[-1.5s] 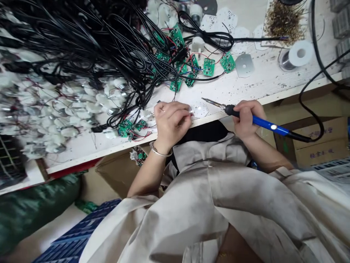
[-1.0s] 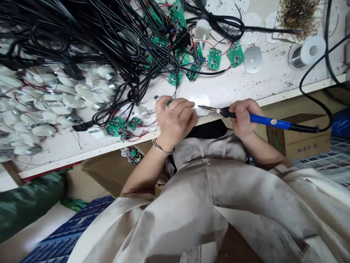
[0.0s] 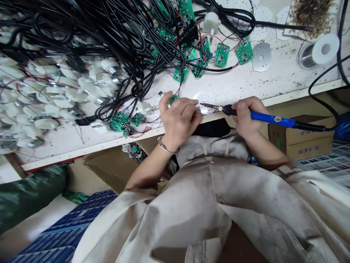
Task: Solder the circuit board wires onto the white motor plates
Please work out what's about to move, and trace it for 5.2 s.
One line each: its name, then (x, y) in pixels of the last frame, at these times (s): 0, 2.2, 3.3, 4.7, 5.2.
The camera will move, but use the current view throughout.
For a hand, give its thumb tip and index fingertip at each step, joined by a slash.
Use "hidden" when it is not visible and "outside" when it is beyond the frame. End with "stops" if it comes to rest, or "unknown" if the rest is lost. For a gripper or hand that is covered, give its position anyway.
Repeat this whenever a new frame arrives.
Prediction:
blue soldering iron: (254, 115) (265, 115) (263, 116) (254, 119) (248, 121)
left hand: (195, 110)/(196, 113) (197, 111)/(198, 113) (195, 131)/(199, 130) (194, 102)/(196, 106) (193, 103)/(196, 106)
right hand: (239, 105)/(232, 109) (255, 102)/(243, 104) (252, 114)/(255, 101) (237, 111)/(231, 108) (228, 115)/(224, 112)

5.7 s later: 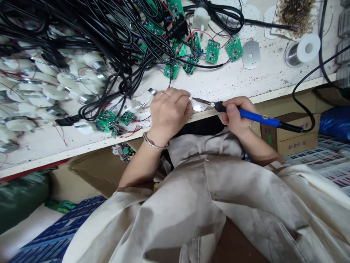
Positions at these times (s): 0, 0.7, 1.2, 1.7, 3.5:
blue soldering iron: (244, 116) (250, 114) (278, 96) (278, 97) hidden
green circuit board with wires: (165, 98) (165, 98) (165, 98) (172, 107) hidden
green circuit board with wires: (213, 51) (213, 51) (213, 51) hidden (179, 128)
left hand: (186, 102)/(189, 104) (188, 102)/(190, 105) (213, 75)/(214, 75) (161, 123)/(153, 124) (187, 98)/(187, 105)

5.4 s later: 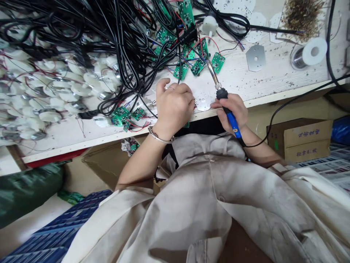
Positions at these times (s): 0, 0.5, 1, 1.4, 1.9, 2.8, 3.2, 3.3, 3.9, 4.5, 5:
blue soldering iron: (228, 112) (221, 111) (221, 111) (220, 112) (219, 113) (220, 113) (219, 113) (219, 114) (219, 112) (248, 113) (241, 112)
left hand: (192, 96)/(195, 105) (177, 92)/(179, 94) (194, 111)/(190, 112) (190, 106)/(190, 109) (181, 96)/(185, 95) (191, 101)/(194, 101) (185, 102)/(189, 95) (186, 101)/(188, 93) (191, 99)/(194, 104) stops
right hand: (218, 113)/(217, 102) (213, 109)/(210, 99) (213, 110)/(209, 99) (212, 110)/(207, 99) (211, 109)/(208, 98) (210, 112)/(207, 101) (210, 112)/(206, 102) (210, 112)/(206, 103) (210, 113)/(206, 102) (236, 105)/(228, 104) (226, 104)/(222, 104)

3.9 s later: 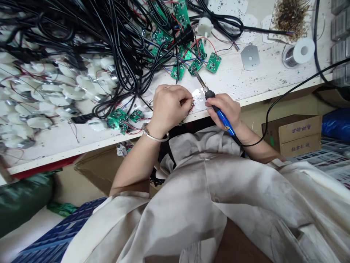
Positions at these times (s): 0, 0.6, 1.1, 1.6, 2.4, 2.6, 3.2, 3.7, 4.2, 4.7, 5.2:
blue soldering iron: (218, 111) (246, 111) (240, 110) (240, 111) (244, 109) (260, 99) (260, 59) (258, 78) (261, 85) (249, 86) (241, 90)
shiny white motor plate: (199, 99) (202, 100) (202, 100) (202, 100) (202, 100) (202, 100) (168, 111) (170, 110) hidden hidden hidden
shiny white motor plate: (250, 58) (250, 58) (250, 58) (250, 58) (250, 58) (250, 58) (249, 57) (240, 77) (239, 88) (238, 83) (221, 91)
green circuit board with wires: hidden hidden hidden hidden hidden hidden (134, 98) (142, 102) stops
green circuit board with wires: (213, 63) (213, 63) (213, 63) (213, 63) (213, 63) (213, 63) (213, 63) (212, 70) hidden hidden hidden
left hand: (190, 99)/(192, 104) (189, 100)/(191, 104) (189, 101)/(192, 105) (189, 101)/(192, 105) (189, 101)/(191, 104) (192, 107)/(194, 106) (155, 116)/(163, 116) (213, 87)/(211, 76) (205, 101)/(202, 100) (199, 106)/(200, 114) (199, 105)/(201, 108)
right hand: (209, 112)/(205, 101) (235, 103)/(226, 103) (225, 103)/(220, 103) (226, 103)/(221, 103) (232, 103)/(228, 96) (250, 96)/(255, 83) (242, 69)/(249, 50) (254, 76)/(248, 62) (252, 86)/(251, 69) (246, 93)/(235, 81) (228, 98)/(227, 79)

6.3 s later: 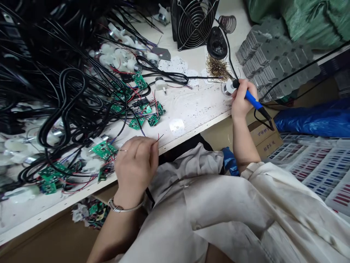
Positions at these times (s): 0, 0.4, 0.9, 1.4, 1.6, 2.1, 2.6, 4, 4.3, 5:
blue soldering iron: (247, 94) (246, 97) (244, 101) (241, 96) (233, 101) (236, 106) (234, 107) hidden (233, 92) (234, 136)
white solder wire spool: (229, 88) (229, 88) (230, 94) (228, 97) (217, 106) (214, 108) (220, 111) hidden (217, 101) (218, 99)
left hand: (157, 145)/(158, 143) (157, 141)/(159, 144) (163, 142)/(164, 141) (162, 142)/(163, 139) (184, 132)/(185, 127) (207, 114)/(205, 115) (219, 106)/(217, 107) (138, 136)/(140, 125) (157, 138)/(159, 140) (168, 133)/(168, 137)

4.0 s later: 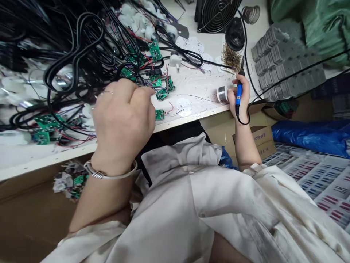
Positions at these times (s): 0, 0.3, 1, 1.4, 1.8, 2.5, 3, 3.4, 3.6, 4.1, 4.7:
blue soldering iron: hidden (243, 85) (238, 125) (237, 124) (235, 125) (252, 101) (260, 102) (254, 99) (251, 100) (252, 101) (241, 106)
white solder wire spool: hidden (225, 91) (228, 88) (228, 88) (228, 88) (228, 88) (227, 86) (207, 33) (201, 37) (198, 36) (198, 36)
left hand: (148, 98)/(149, 93) (163, 110)/(163, 115) (174, 110)/(172, 115) (173, 110)/(170, 114) (174, 110)/(170, 114) (199, 93)/(198, 95) (226, 95)/(225, 98) (208, 56)/(206, 57) (208, 45)/(203, 44) (225, 60)/(224, 60) (164, 109)/(161, 110)

